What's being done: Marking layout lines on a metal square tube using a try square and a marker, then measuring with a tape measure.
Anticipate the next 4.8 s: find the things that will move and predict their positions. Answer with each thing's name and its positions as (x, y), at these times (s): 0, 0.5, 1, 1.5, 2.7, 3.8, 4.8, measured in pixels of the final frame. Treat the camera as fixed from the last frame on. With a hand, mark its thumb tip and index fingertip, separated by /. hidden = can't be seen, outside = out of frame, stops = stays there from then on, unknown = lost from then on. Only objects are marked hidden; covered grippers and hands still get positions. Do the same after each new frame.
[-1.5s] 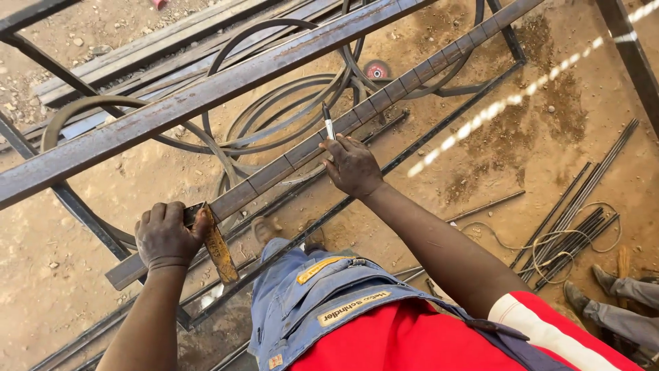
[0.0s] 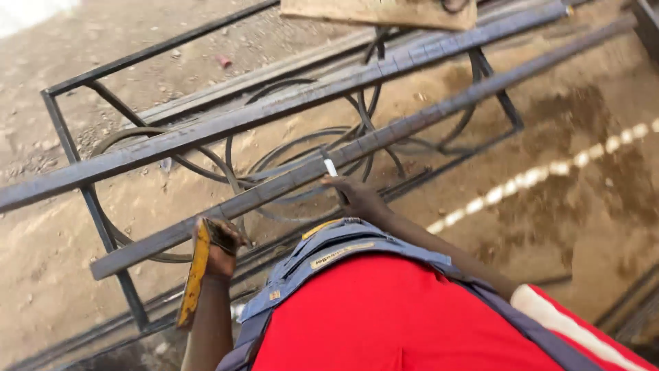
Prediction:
yellow try square: (200, 263) (345, 222) (392, 213) (395, 208) (349, 211) (320, 159) (317, 162)
white marker with black tip: (332, 170) hidden hidden hidden (418, 154) hidden hidden
left hand: (197, 214)/(224, 224) (367, 164)/(367, 161) (413, 149)/(402, 166) (399, 145)/(397, 156) (388, 153)/(392, 168) (324, 161)/(350, 174) (322, 171)/(347, 179)
right hand: (335, 194)/(324, 170) (402, 161)/(402, 152) (401, 166)/(403, 160) (405, 158)/(405, 159) (422, 162)/(418, 149) (459, 228)/(451, 229) (426, 252)/(422, 253)

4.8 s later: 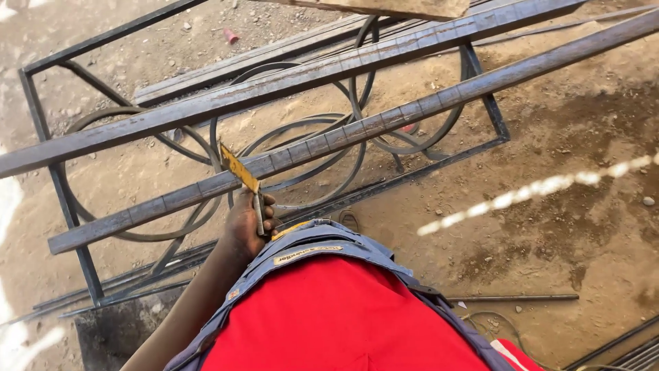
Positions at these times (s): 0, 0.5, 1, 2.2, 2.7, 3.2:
yellow try square: (247, 180) (258, 183) (327, 194) outside outside outside
left hand: (248, 191)/(273, 202) (256, 186)/(278, 202) (308, 198)/(304, 194) (307, 174)/(303, 158) (308, 172)/(304, 156) (307, 165)/(305, 156)
right hand: (383, 275)/(383, 273) (382, 262)/(383, 261) (387, 203)/(377, 193) outside outside outside

